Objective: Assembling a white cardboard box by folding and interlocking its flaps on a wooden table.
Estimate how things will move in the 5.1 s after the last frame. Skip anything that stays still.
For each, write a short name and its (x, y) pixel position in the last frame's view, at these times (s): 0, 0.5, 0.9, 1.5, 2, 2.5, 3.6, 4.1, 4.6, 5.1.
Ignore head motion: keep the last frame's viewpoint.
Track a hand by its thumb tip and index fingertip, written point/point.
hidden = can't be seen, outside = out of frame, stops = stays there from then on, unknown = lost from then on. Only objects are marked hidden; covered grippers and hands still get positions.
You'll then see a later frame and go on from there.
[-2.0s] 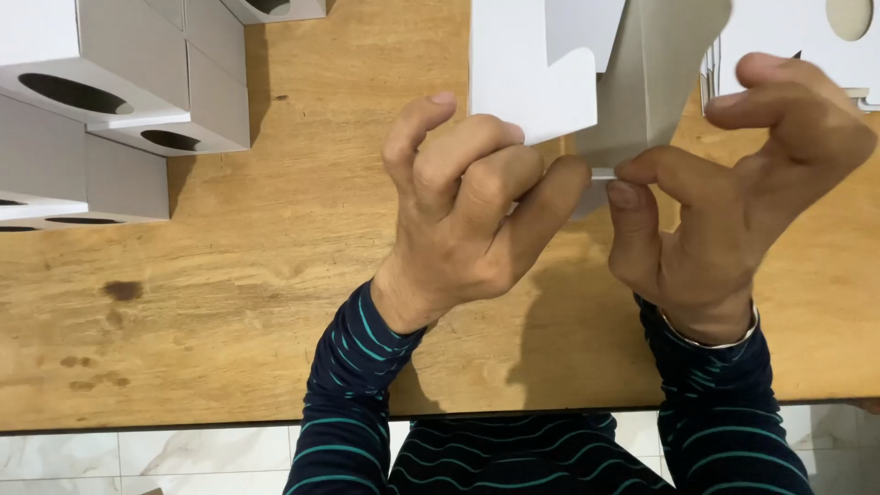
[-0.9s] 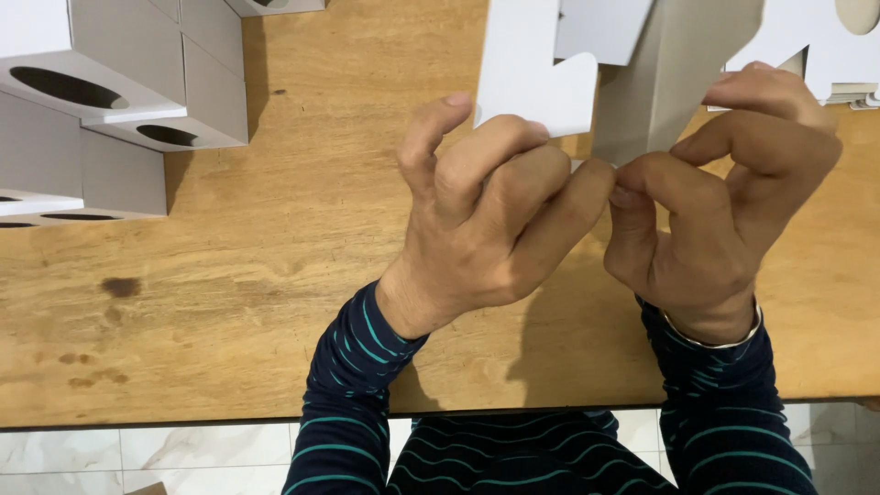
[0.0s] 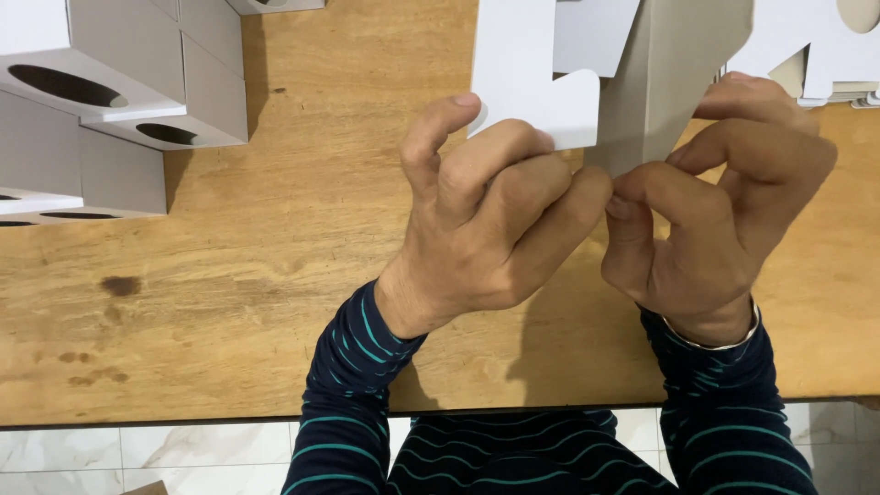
white cardboard box with oval window: (598, 99) (589, 99) (596, 98) (588, 91) (586, 91) (582, 91) (569, 104) (573, 89) (588, 81) (605, 76)
left hand: (539, 162)/(587, 176) (543, 154)/(583, 172) (544, 156)/(587, 173) (549, 143)/(581, 160) (542, 133)/(581, 162) (545, 145)/(586, 168) (557, 158)/(587, 176) (549, 137)/(577, 160) (542, 126)/(567, 149) (520, 119)/(550, 152)
right hand: (630, 174)/(623, 172) (632, 173)/(625, 172) (631, 173)/(628, 170) (626, 165)/(624, 157) (633, 159)/(627, 153) (633, 169)/(626, 164) (633, 181)/(635, 175) (622, 166)/(615, 156) (630, 155)/(620, 147) (645, 143)/(626, 155)

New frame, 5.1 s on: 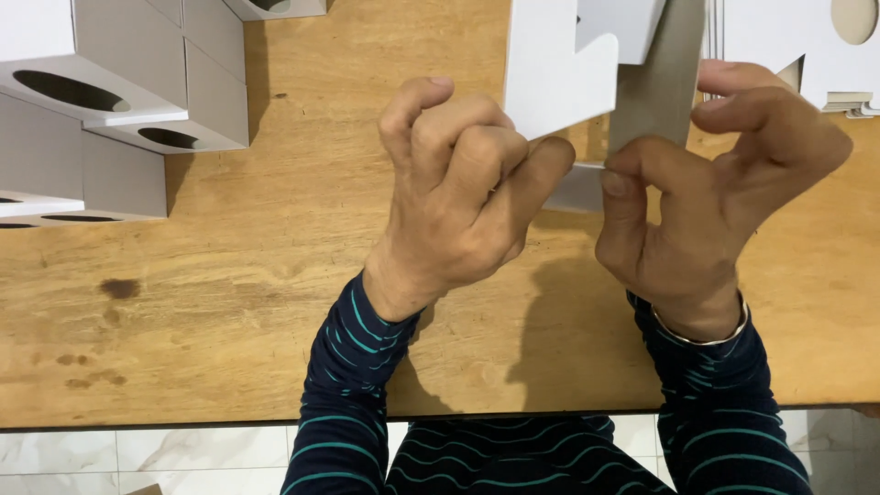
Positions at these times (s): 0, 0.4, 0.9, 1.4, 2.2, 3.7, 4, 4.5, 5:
white cardboard box with oval window: (601, 89) (613, 87) (617, 92) (599, 71) (545, 117) (605, 100) (556, 112) (575, 103) (548, 110)
left hand: (518, 130)/(547, 162) (536, 129)/(515, 156) (501, 132)/(548, 148) (557, 163)/(539, 95) (476, 237)/(430, 27) (547, 155)/(539, 151) (530, 140)/(563, 160) (523, 161)/(495, 118) (544, 130)/(557, 163)
right hand: (640, 154)/(621, 166) (611, 154)/(606, 154) (579, 158)/(596, 170) (666, 130)/(660, 125) (765, 184)/(793, 84) (640, 163)/(632, 160) (591, 166)/(591, 165) (608, 157)/(616, 159) (583, 166)/(584, 161)

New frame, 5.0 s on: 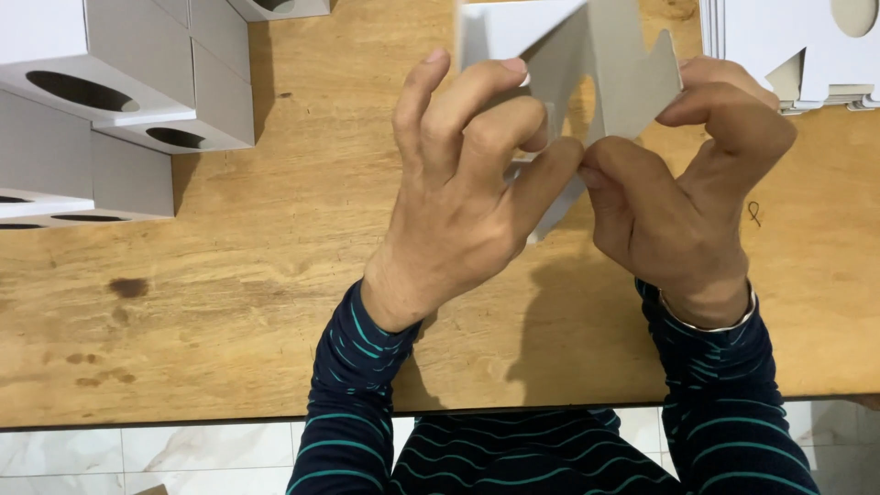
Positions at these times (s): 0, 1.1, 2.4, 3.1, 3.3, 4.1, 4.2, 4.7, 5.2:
white cardboard box with oval window: (557, 99) (603, 111) (576, 115) (440, 148) (411, 187) (428, 208) (431, 208) (517, 123) (656, 73)
left hand: (552, 121)/(566, 152) (512, 112)/(521, 133) (564, 127)/(549, 151) (527, 113)/(532, 131) (523, 116)/(523, 138) (505, 96)/(495, 105) (508, 95)/(495, 97) (474, 91)/(447, 59) (552, 170)/(509, 24)
right hand: (591, 154)/(592, 150) (667, 135)/(660, 137) (624, 145)/(615, 150) (549, 151)/(551, 151) (570, 136)/(565, 145) (457, 315)/(435, 211) (472, 311)/(441, 201) (558, 133)/(564, 99) (774, 115)/(678, 55)

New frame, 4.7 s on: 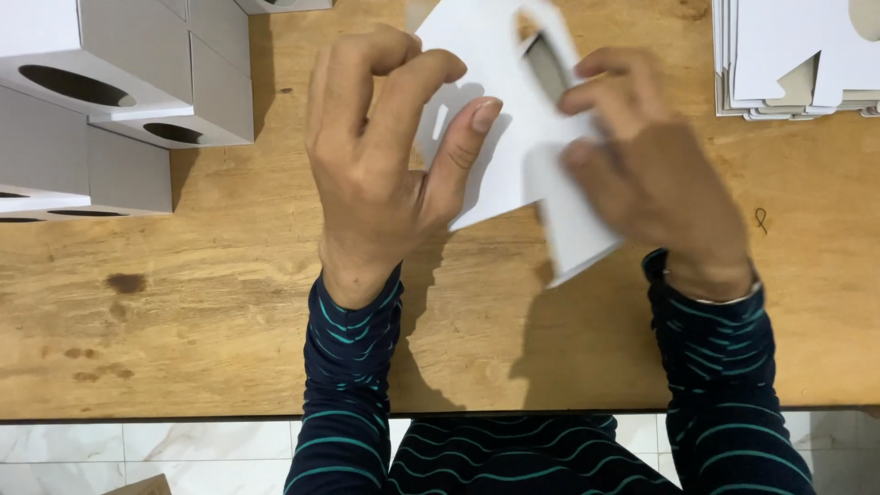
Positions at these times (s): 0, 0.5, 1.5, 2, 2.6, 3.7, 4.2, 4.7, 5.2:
white cardboard box with oval window: (523, 131) (671, 90) (569, 84) (612, 83) (622, 75) (617, 76) (597, 75) (599, 73) (618, 80)
left hand: (478, 103)/(451, 67) (557, 183)/(517, 32) (551, 207)/outside (560, 193)/(472, 18) (501, 118)/(555, 134) (495, 114)/(557, 127) (517, 109)/(554, 128) (526, 104)/(557, 137) (525, 106)/(510, 105)
right hand: (565, 140)/(571, 105) (792, 134)/(692, 64) (726, 113)/(711, 66) (599, 163)/(595, 167) (610, 117)/(595, 137) (611, 123)/(597, 133) (617, 119)/(603, 130) (633, 117)/(620, 130) (652, 115)/(654, 120)

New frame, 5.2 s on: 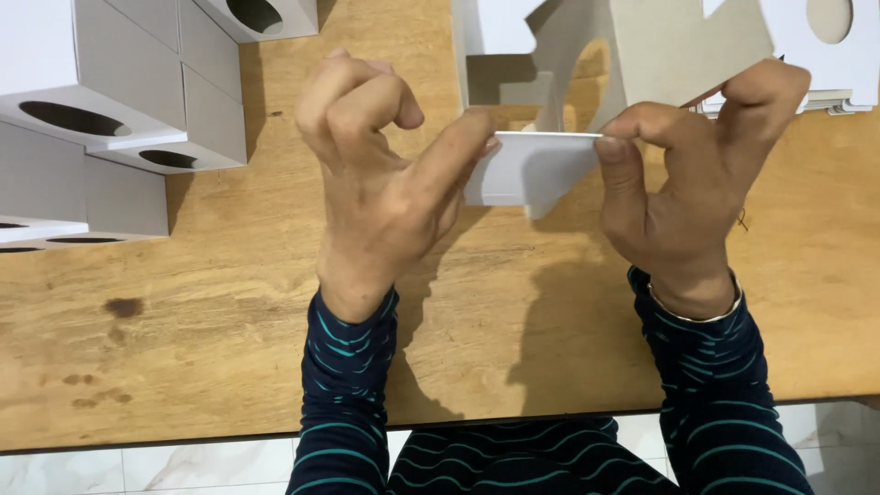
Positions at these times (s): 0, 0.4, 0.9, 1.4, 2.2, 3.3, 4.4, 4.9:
white cardboard box with oval window: (571, 94) (583, 89) (564, 98) (578, 113) (560, 120) (555, 104) (522, 103) (487, 100)
left hand: (491, 121)/(479, 119) (501, 129)/(485, 106) (553, 182)/(499, 58) (539, 224)/(478, 36) (534, 210)/(526, 128) (526, 166)/(498, 149) (540, 172)/(499, 155) (522, 147)/(540, 161)
right hand: (614, 123)/(619, 127) (623, 126)/(627, 124) (555, 198)/(579, 177) (567, 161)/(620, 90) (540, 203)/(574, 159) (572, 158)/(617, 152) (595, 137)/(600, 138) (561, 149)/(564, 156)

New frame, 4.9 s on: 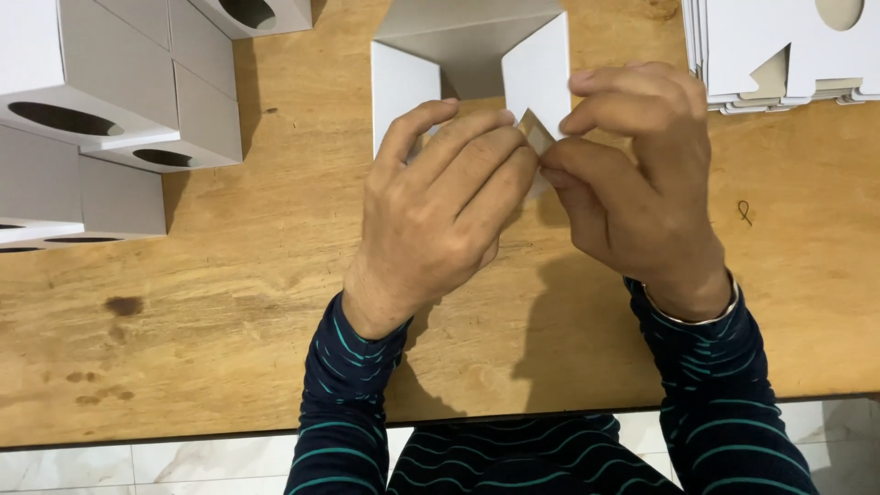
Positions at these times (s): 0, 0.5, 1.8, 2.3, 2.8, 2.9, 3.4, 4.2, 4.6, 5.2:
white cardboard box with oval window: (472, 99) (465, 94) (497, 107) (510, 100) (524, 112) (522, 116) (550, 131) (552, 136) (553, 122) (565, 125)
left hand: (506, 147)/(527, 160) (510, 149)/(526, 167) (539, 185)/(539, 172) (536, 150)/(542, 161) (566, 191)/(550, 172) (527, 161)/(549, 174) (546, 177)/(565, 182) (540, 194)/(552, 192) (544, 187)/(546, 190) (546, 182)/(539, 188)
right hand: (548, 148)/(552, 155) (557, 153)/(557, 158) (576, 163)/(577, 162) (580, 153)/(579, 154) (585, 156)/(583, 161) (580, 161)/(582, 159) (590, 175)/(589, 178) (585, 183)/(582, 190) (578, 179)/(575, 182) (593, 167)/(589, 180)

